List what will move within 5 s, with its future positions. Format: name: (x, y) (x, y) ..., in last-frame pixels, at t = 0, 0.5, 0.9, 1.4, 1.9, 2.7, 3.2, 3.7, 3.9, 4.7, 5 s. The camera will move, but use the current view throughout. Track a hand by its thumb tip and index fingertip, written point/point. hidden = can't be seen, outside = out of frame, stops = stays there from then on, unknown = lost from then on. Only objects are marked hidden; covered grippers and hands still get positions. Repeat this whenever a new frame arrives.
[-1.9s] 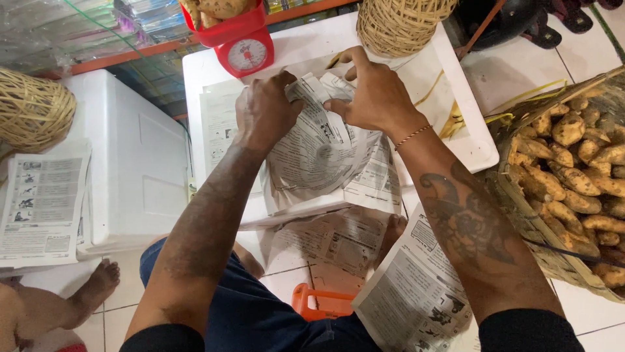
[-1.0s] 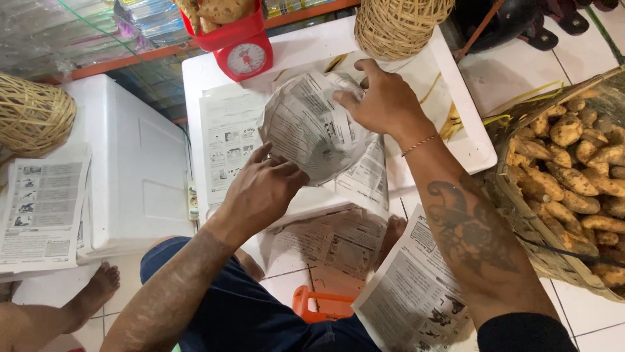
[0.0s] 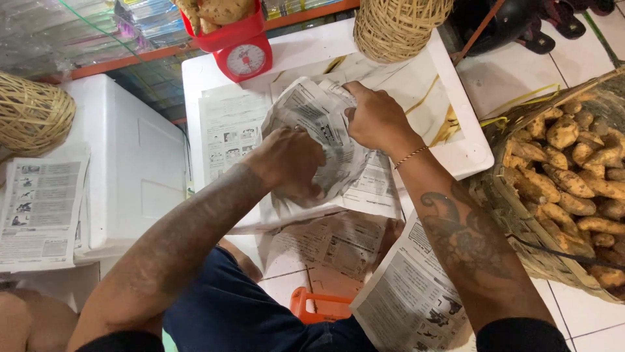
newspaper-lined wicker basket: (317, 137) (311, 139) (308, 141) (309, 138) (306, 138) (313, 143) (309, 142) (307, 141) (301, 139) (305, 146) (301, 148)
left hand: (318, 192)/(308, 178) (329, 176)/(316, 188) (316, 151)/(320, 147) (270, 128)/(252, 119) (272, 129)/(269, 104) (300, 118)/(288, 73) (309, 211)/(301, 213) (311, 196)/(331, 186) (310, 194)/(330, 181) outside outside
right hand: (350, 112)/(343, 91) (349, 112)/(341, 92) (347, 112)/(339, 94) (348, 111)/(344, 91) (345, 118)/(339, 95) (340, 119)/(346, 99) (351, 117)/(352, 103) (339, 125)/(340, 99) (337, 121)/(345, 94) (348, 117)/(341, 97) (348, 117)/(340, 97)

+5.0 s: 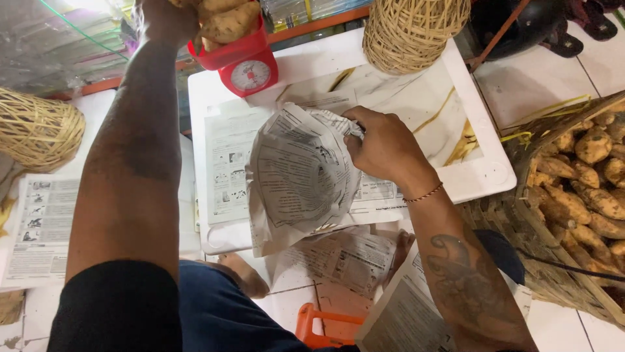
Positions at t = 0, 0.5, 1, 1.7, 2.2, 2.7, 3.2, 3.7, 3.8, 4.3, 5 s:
curved speckled sweet potato: hidden hidden hidden (290, 131) (320, 172) (321, 175) (318, 169) (317, 170) (317, 170) (314, 166) (310, 164)
left hand: outside (206, 12)/(185, 9) outside (272, 150)/(264, 100) (314, 153)/(319, 148) (313, 150)/(312, 157) (299, 146)/(297, 156) (298, 154)/(297, 167) (298, 157)/(298, 168) (296, 145)/(293, 153) (249, 40)/(229, 2)

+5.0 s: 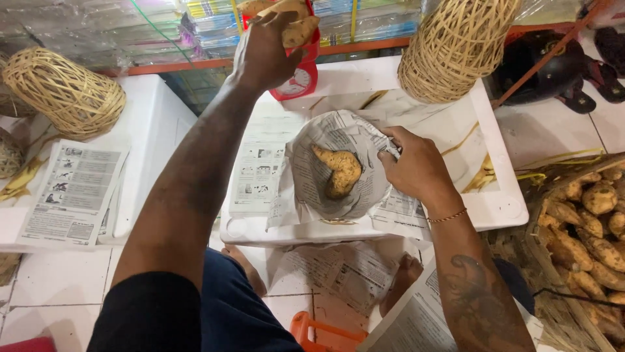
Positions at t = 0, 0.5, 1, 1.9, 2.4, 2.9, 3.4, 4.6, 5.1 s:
tapered sweet potato: (298, 31) (300, 24) (315, 31) hidden hidden (325, 193) (320, 181) stops
plump smooth sweet potato: (282, 17) (282, 17) (282, 17) (282, 17) (282, 17) (282, 17) (286, 9) (344, 161) (346, 185)
left hand: (304, 50)/(294, 14) (300, 38)/(297, 8) (313, 48)/(309, 23) (348, 176)/(342, 175) (343, 194)/(333, 187) (329, 176)/(323, 177) (289, 21)/outside (324, 162)/(344, 144) (347, 202)/(345, 183)

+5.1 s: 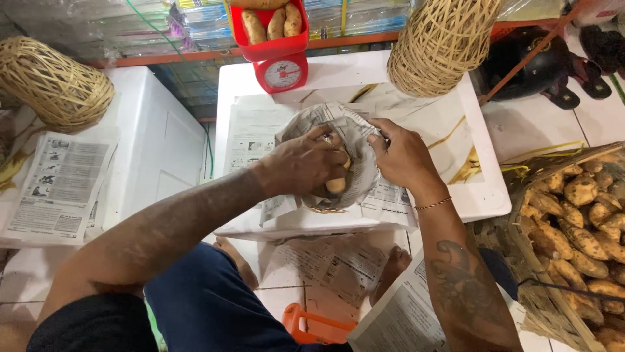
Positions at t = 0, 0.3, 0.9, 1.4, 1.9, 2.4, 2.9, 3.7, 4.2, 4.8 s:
plump smooth sweet potato: (336, 176) (339, 178) (345, 180) (350, 176) stops
long slender sweet potato: (260, 2) (260, 2) (260, 2) (260, 2) outside outside outside (339, 152) (344, 154) (331, 192)
left hand: (337, 192)/(335, 174) (348, 173)/(337, 186) (348, 179)/(341, 177) (277, 43)/(274, 30) (260, 10)/outside outside (270, 15)/outside (339, 164)/(333, 145) (328, 165)/(322, 163) (336, 170)/(332, 170)

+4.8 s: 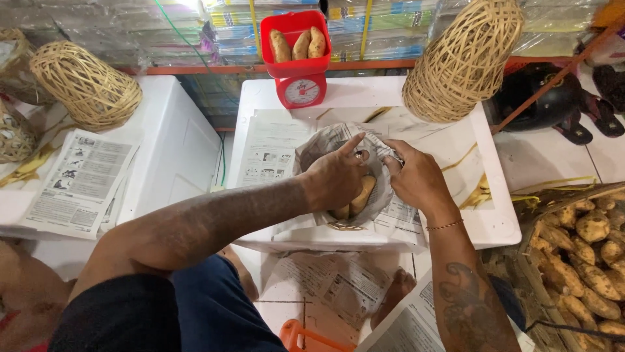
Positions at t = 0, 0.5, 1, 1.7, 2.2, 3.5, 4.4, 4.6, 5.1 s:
long slender sweet potato: (342, 207) (343, 198) (342, 202) (347, 186) stops
thick oblong sweet potato: (280, 46) (280, 46) (280, 46) hidden hidden (309, 75) (328, 187) stops
left hand: (349, 186)/(344, 186) (345, 175)/(354, 171) (361, 191)/(351, 151) (310, 36)/(281, 28) (290, 52)/(273, 36) (303, 87)/(287, 69) (339, 172)/(327, 167) (327, 79)/(314, 84) (320, 51)/(297, 33)

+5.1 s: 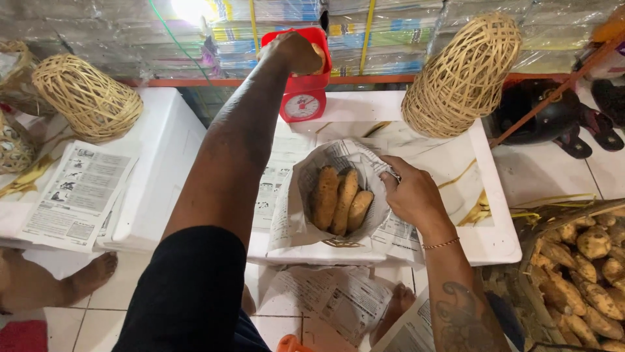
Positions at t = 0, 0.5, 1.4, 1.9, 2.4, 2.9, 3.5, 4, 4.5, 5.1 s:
pointed sweet potato: (305, 58) (307, 55) (297, 21) (355, 203) (360, 211) (363, 205) stops
pale bent sweet potato: (318, 53) (318, 53) (318, 53) (318, 53) (318, 53) (318, 53) (311, 38) (306, 27) (347, 182) (344, 206)
left hand: (318, 68)/(296, 50) (305, 70)/(293, 55) (307, 28)/(304, 41) (342, 172)/(367, 180) (371, 198)/(368, 205) (351, 128)/(354, 129) (326, 65)/(305, 46) (315, 45)/(297, 32) (339, 190)/(362, 157) (343, 169)/(344, 155)

